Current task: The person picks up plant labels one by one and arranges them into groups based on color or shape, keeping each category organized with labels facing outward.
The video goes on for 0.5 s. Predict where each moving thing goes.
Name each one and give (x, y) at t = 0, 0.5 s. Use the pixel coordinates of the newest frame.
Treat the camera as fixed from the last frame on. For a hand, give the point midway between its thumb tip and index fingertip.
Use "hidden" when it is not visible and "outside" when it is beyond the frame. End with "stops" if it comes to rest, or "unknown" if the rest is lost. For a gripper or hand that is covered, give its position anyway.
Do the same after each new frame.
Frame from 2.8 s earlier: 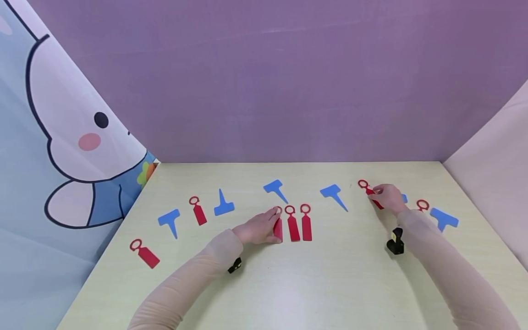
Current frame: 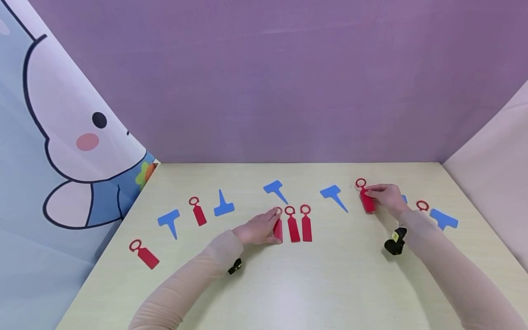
red ring-top plant label: (365, 197) (354, 198)

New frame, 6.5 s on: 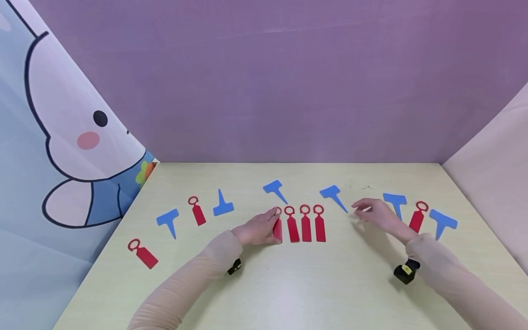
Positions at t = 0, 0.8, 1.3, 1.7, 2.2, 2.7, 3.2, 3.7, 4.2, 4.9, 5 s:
right hand: (353, 210) (378, 205) (393, 201) (404, 200) (415, 201) (420, 203) (419, 206) stops

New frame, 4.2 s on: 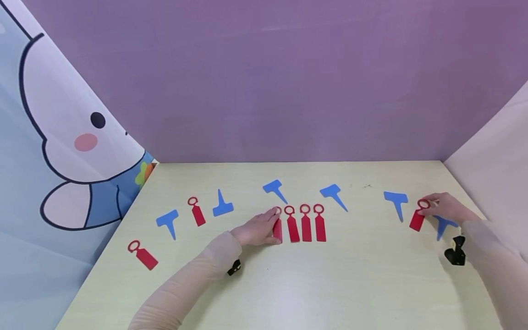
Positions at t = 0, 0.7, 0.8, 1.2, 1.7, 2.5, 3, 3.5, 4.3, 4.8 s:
red ring-top plant label: (419, 215) (420, 215) (419, 215) (420, 215) (423, 213) (402, 205) (384, 204) (370, 207) (348, 213) (340, 219)
right hand: (420, 207) (422, 206) (421, 206) (418, 204) (420, 199) (399, 190) (382, 189) (367, 192) (344, 197) (336, 203)

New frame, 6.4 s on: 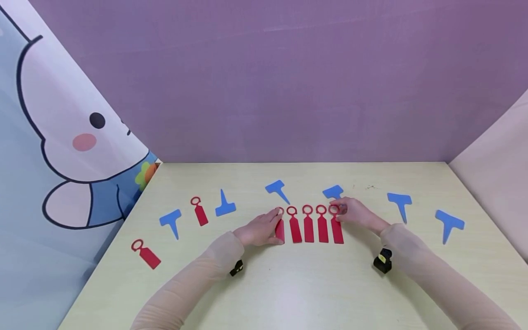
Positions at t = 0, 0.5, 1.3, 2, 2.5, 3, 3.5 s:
right hand: (331, 211) (332, 212) (335, 215) (335, 229) (334, 233) stops

